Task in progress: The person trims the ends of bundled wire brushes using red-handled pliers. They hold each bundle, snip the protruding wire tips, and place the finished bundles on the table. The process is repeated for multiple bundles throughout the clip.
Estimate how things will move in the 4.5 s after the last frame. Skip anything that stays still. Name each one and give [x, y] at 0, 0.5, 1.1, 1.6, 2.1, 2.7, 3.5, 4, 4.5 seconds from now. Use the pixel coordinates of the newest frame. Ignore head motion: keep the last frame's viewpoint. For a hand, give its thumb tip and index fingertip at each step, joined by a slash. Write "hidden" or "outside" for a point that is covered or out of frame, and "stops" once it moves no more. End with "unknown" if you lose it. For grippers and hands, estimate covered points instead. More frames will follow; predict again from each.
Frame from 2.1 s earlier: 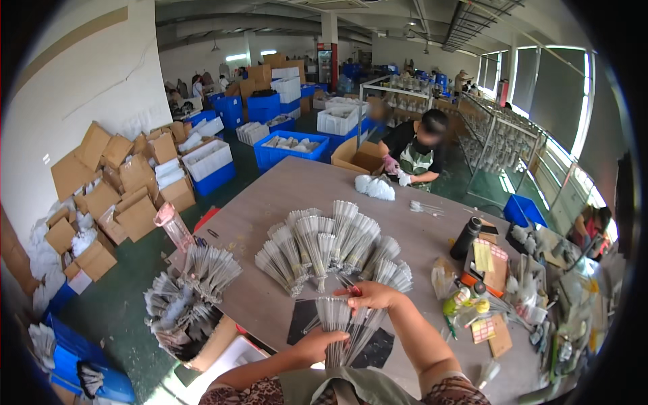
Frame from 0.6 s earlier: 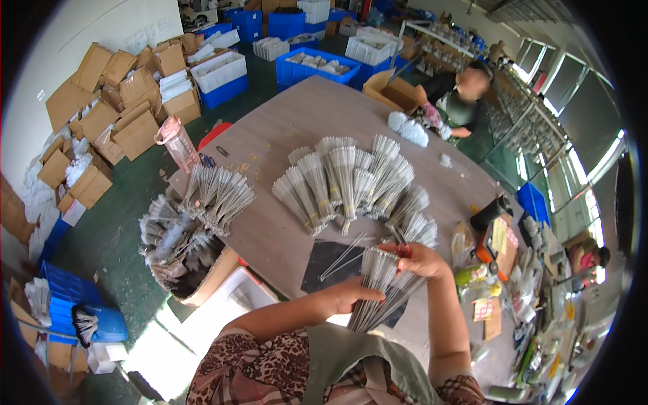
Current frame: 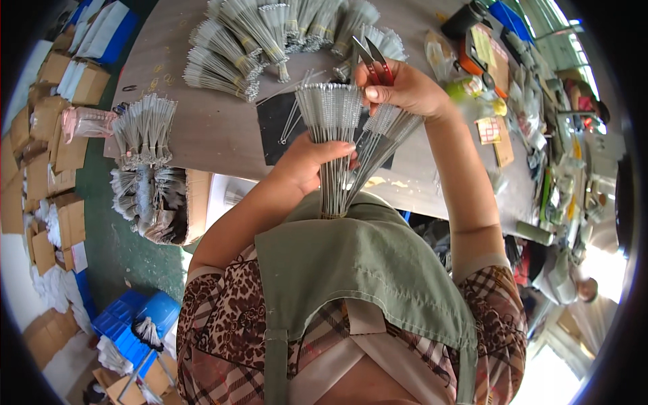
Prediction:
bundle of wire brushes: [344, 137] [354, 140] [354, 141] [353, 140] [357, 144] [358, 145] [357, 143] [359, 145] [363, 145]
red-handled snips: [376, 64] [390, 80] [384, 85] [381, 75] [393, 85] [396, 79] [399, 85] [401, 89] [410, 89]
right hand: [366, 95]/[362, 88] [379, 106]/[381, 103] [372, 104]/[374, 103] [370, 103]/[372, 103] [382, 107]/[377, 106] [389, 104]/[382, 104] [383, 107]/[382, 107] [380, 109]/[376, 103] [390, 115]/[390, 109]

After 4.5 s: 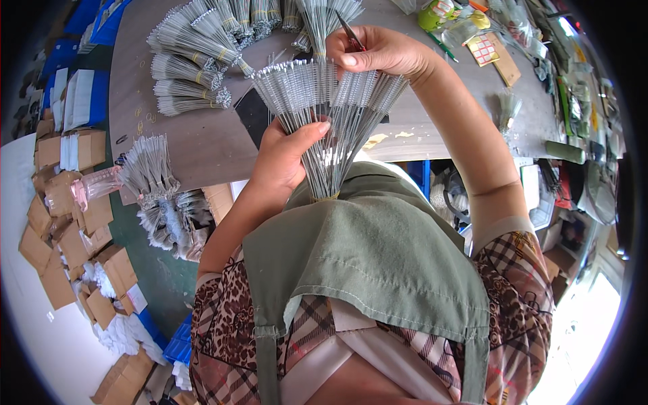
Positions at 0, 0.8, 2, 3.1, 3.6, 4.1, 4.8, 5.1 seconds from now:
bundle of wire brushes: [326, 114] [319, 116] [302, 104] [361, 69] [334, 84] [321, 90] [306, 89] [314, 90]
red-handled snips: [350, 35] [343, 37] hidden outside [326, 10] [306, 19] [286, 24] [296, 19]
left hand: [323, 125]/[323, 109] [322, 126]/[325, 109] [307, 128]/[297, 114] [365, 85]/[363, 67] [337, 100]/[338, 82] [325, 102]/[328, 89] [291, 99]/[299, 89] [288, 94]/[304, 87]
right hand: [338, 72]/[342, 65] [339, 73]/[320, 58] [292, 69]/[279, 65] outside/[330, 3] [322, 35]/[334, 41] [314, 53]/[319, 40] [287, 63]/[287, 47] [291, 60]/[290, 45]

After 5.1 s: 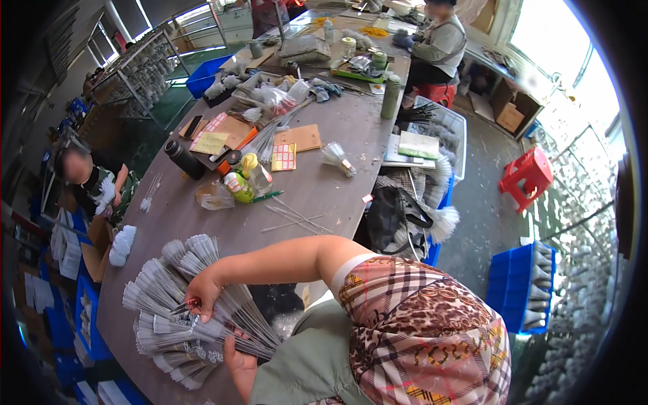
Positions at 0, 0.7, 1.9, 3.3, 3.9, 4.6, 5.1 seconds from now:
bundle of wire brushes: [235, 324] [238, 316] [244, 337] [245, 343] [247, 337] [244, 338] [248, 344]
red-handled snips: [188, 305] [192, 294] [198, 312] [194, 332] stops
left hand: [227, 338]/[232, 326] [236, 328]/[237, 322] [248, 336]/[247, 331] [281, 347]/[266, 338] [251, 339]/[248, 332] [248, 341]/[252, 335] [250, 344]/[250, 339]
right hand: [207, 326]/[202, 316] [208, 313]/[208, 305] [211, 324]/[212, 319] [203, 337]/[216, 330] [208, 344]/[211, 328] [213, 338]/[211, 330] [213, 343]/[214, 335]

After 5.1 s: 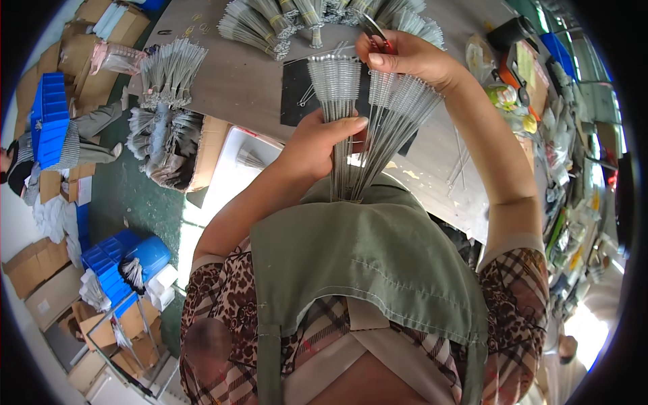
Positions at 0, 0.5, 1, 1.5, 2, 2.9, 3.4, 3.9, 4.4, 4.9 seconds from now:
bundle of wire brushes: [362, 116] [369, 119] [368, 117] [364, 114] [374, 108] [363, 108] [365, 104] [373, 105] [373, 104] [365, 108]
red-handled snips: [377, 36] [377, 37] [377, 35] [378, 37] [388, 37] [381, 33] [384, 34] [389, 28] [386, 29] [382, 32]
left hand: [361, 119]/[362, 116] [364, 122]/[363, 117] [358, 119]/[356, 111] [362, 117]/[359, 107] [357, 112]/[366, 105] [355, 110]/[359, 103] [360, 113]/[364, 108] [375, 111]/[380, 108] [365, 106]/[371, 105] [360, 111]/[365, 106]
right hand: [368, 66]/[368, 64] [361, 68]/[372, 64] [365, 69]/[364, 58] [376, 68]/[374, 59] [379, 69]/[374, 55] [367, 61]/[376, 57] [382, 59]/[386, 61] [379, 41]/[392, 53] [377, 53]/[389, 51] [372, 61]/[386, 56]

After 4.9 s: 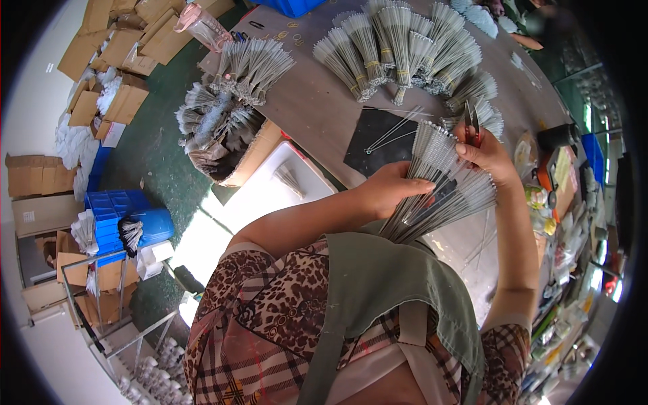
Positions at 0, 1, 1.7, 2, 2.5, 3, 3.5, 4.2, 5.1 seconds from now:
red-handled snips: [472, 128] [470, 130] [465, 135] [468, 137] [476, 138] [489, 145] [477, 136] [483, 149] [486, 132]
right hand: [458, 150]/[466, 147] [451, 153]/[455, 144] [451, 159]/[457, 154] [454, 158]/[454, 150] [460, 159]/[458, 156] [478, 166]/[471, 159] [463, 158]/[459, 149] [475, 162]/[468, 164] [461, 156]/[467, 157]

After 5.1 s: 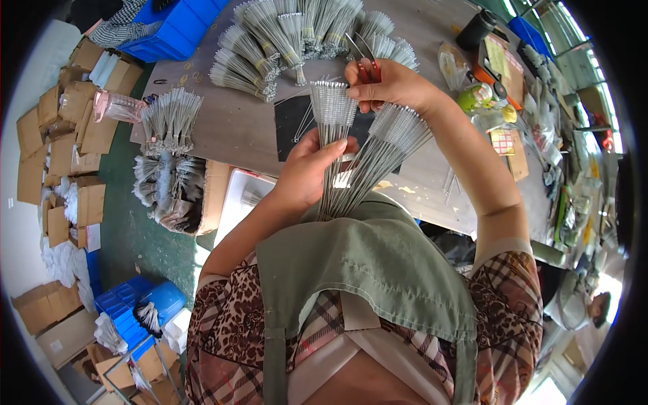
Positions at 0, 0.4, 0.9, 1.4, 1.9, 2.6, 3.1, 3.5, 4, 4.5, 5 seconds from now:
red-handled snips: [364, 59] [365, 69] [366, 68] [372, 59] [359, 62] [364, 58] [366, 59] [383, 65] [388, 72] [397, 78] [401, 77]
left hand: [341, 141]/[345, 134] [338, 145]/[339, 140] [346, 141]/[345, 137] [335, 134]/[337, 131] [340, 133]/[341, 130] [329, 134]/[331, 130] [345, 139]/[346, 134] [345, 137]/[346, 134] [344, 140]/[348, 136] [348, 138]/[350, 136] [351, 136]/[351, 134]
right hand: [351, 95]/[362, 93] [361, 101]/[357, 95] [356, 100]/[354, 95] [356, 91]/[364, 87] [350, 93]/[352, 83] [351, 87]/[351, 86] [350, 91]/[361, 88] [367, 97]/[368, 93] [375, 104]/[370, 90] [381, 109]/[380, 99] [387, 95]/[381, 95]

